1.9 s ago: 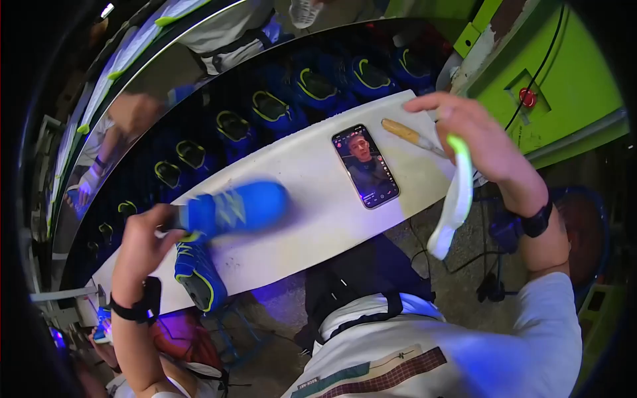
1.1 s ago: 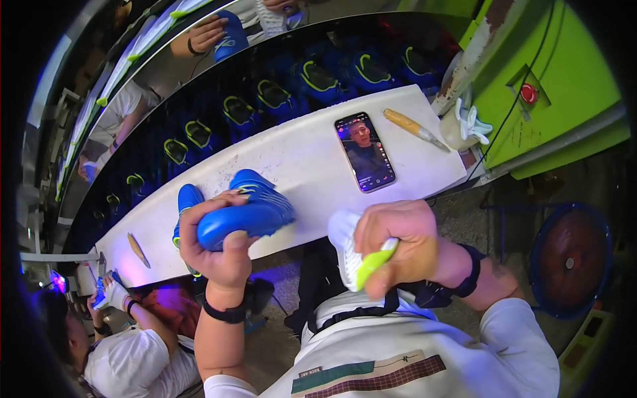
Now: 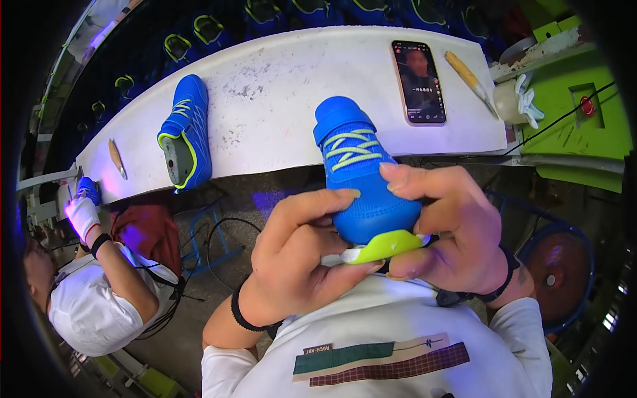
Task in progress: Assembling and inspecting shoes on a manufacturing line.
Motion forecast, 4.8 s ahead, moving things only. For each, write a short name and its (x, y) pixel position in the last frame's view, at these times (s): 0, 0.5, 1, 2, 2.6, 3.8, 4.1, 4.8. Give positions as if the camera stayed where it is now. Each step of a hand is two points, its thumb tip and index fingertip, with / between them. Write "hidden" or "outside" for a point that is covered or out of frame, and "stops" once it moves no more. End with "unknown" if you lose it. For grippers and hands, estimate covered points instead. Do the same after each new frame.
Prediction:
blue sneaker upper: (360, 171) (389, 161) (404, 136) (332, 130) (323, 176) (278, 155) (283, 147) (245, 124)
white and lime sole: (383, 248) (428, 231) (436, 186) (348, 189) (330, 247) (287, 195) (300, 176) (284, 114)
left hand: (373, 259)/(342, 241) (402, 249)/(375, 237) (408, 199)/(392, 176) (384, 212)/(339, 138) (345, 279)/(294, 222) (293, 239)/(237, 161) (267, 191)/(231, 179) (289, 165)/(253, 98)
right hand: (381, 282)/(415, 226) (430, 249)/(448, 186) (497, 137)/(452, 151) (482, 257)/(369, 128) (339, 244)/(365, 214) (301, 195)/(320, 169) (318, 174)/(321, 146) (279, 155)/(241, 87)

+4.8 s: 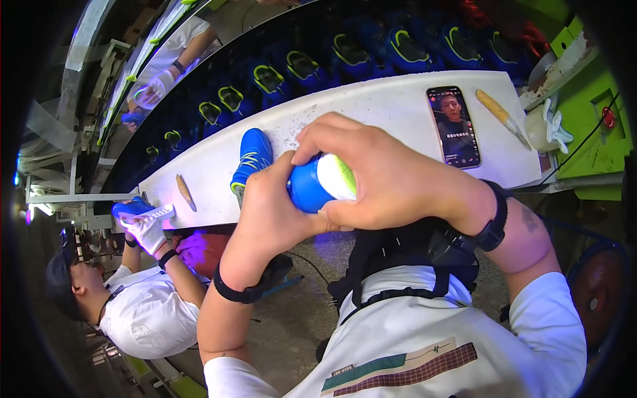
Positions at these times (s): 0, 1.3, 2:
blue sneaker upper: (309, 185) (369, 129) (315, 203)
white and lime sole: (338, 177) (395, 117) (325, 233)
left hand: (344, 216)/(313, 161) (390, 148)/(340, 112) (323, 254)/(286, 203)
right hand: (335, 211)/(304, 159) (345, 60)/(333, 47) (357, 230)/(340, 173)

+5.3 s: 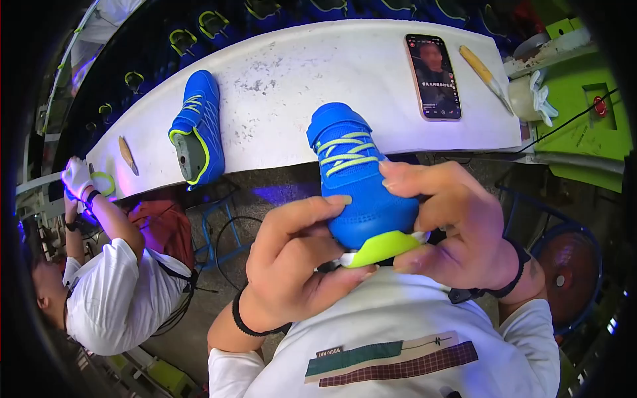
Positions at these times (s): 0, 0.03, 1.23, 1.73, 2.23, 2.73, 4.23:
blue sneaker upper: (358, 174) (358, 175) (412, 120) (408, 113) (301, 177) (336, 167) (314, 83)
white and lime sole: (383, 249) (384, 250) (440, 156) (435, 146) (322, 216) (333, 245) (369, 79)
left hand: (366, 262)/(335, 250) (367, 262)/(336, 250) (411, 180)/(390, 155) (407, 168)/(394, 143) (330, 241)/(277, 203) (356, 265)/(300, 201) (338, 132)/(291, 61)
right hand: (391, 277)/(423, 226) (391, 276)/(423, 227) (506, 95)/(472, 110) (463, 118)/(465, 82) (350, 204)/(348, 161) (346, 229)/(360, 215) (386, 24)/(303, 6)

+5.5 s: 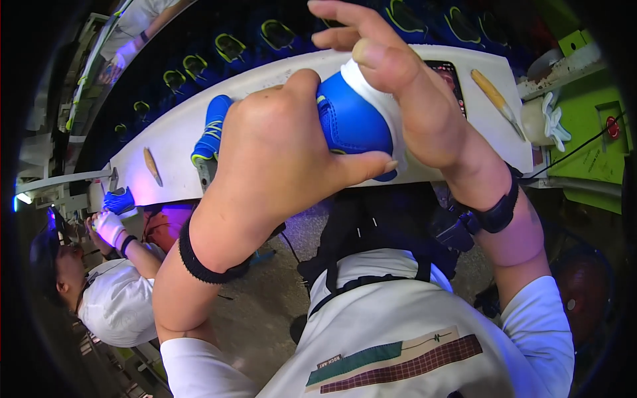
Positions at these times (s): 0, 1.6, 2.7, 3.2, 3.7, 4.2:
blue sneaker upper: hidden (203, 68) (300, 141) (359, 161) (359, 203) (363, 208)
white and lime sole: hidden outside (433, 139) (391, 183) (397, 247) (397, 277)
left hand: (367, 159)/(315, 106) (205, 69)/(200, 78) (352, 189)/(356, 158) (356, 210)/(322, 172) (369, 273)/(338, 256) (373, 280)/(341, 274)

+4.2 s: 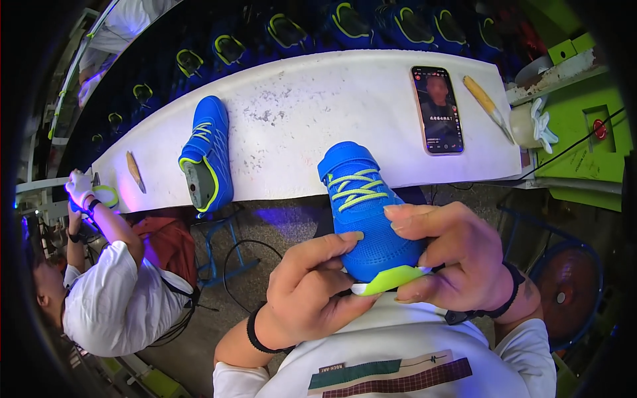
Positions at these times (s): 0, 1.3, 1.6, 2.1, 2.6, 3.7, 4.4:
blue sneaker upper: (366, 211) (419, 174) (316, 214) (332, 219) (314, 205) (325, 127) (250, 183)
white and lime sole: (391, 281) (440, 220) (309, 262) (305, 305) (280, 292) (364, 122) (266, 141)
left hand: (378, 285)/(345, 280) (431, 235)/(424, 128) (339, 287)/(286, 228) (351, 322)/(300, 262) (326, 274)/(291, 233) (346, 176)/(299, 97) (273, 213)/(240, 159)
right hand: (391, 306)/(423, 262) (523, 154)/(430, 162) (361, 266)/(361, 223) (348, 278)/(371, 253) (343, 251)/(355, 226) (400, 73)/(322, 59) (294, 171)/(271, 124)

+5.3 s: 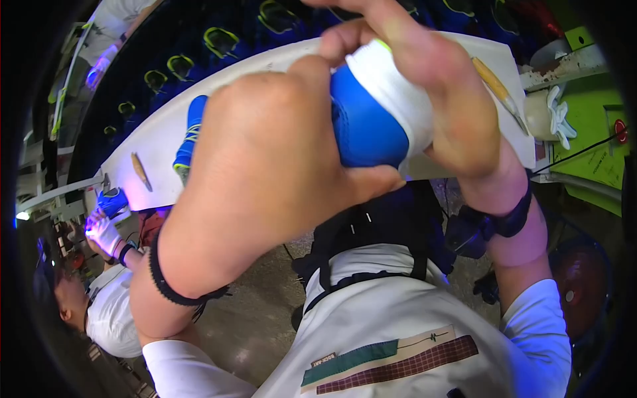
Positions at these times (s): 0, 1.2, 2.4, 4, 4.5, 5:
blue sneaker upper: (366, 124) (299, 197) (308, 202) (276, 149) hidden hidden
white and lime sole: (398, 95) (310, 230) (316, 250) (292, 188) hidden hidden
blue sneaker upper: hidden hidden hidden hidden (166, 87) (156, 118)
left hand: (353, 174)/(317, 96) (306, 260)/(256, 198) (344, 279)/(265, 202) (200, 179)/(213, 156) (171, 85)/(170, 97) (152, 130)/(156, 140)
right hand: (364, 43)/(299, 23) (352, 210)/(352, 180) (326, 241)/(341, 217) (358, 190)/(347, 112) unknown

